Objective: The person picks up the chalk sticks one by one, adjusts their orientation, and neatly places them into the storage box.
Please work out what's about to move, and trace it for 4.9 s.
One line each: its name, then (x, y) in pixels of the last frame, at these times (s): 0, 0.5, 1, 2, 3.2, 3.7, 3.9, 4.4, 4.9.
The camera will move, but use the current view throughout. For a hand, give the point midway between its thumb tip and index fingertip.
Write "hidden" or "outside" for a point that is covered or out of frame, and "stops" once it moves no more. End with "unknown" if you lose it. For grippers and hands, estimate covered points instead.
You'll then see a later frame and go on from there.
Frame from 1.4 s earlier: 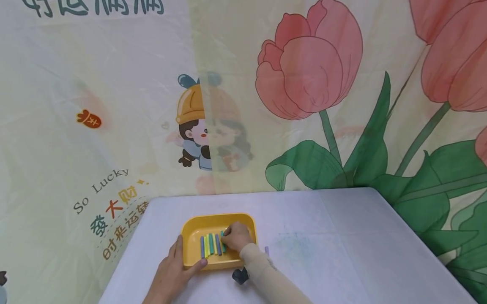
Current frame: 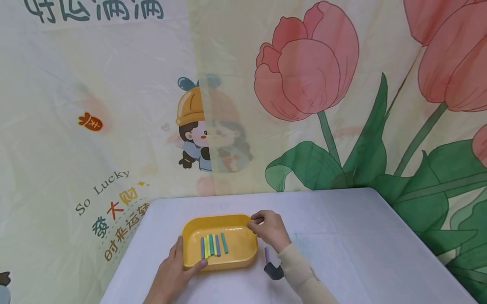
purple chalk stick: (268, 258) (268, 258) (268, 258) (270, 259) (262, 231) (240, 226) (234, 229) (228, 240) (226, 245)
right hand: (248, 223) (262, 232) (266, 248) (267, 255) (260, 226) (238, 221) (233, 224) (226, 236) (223, 241)

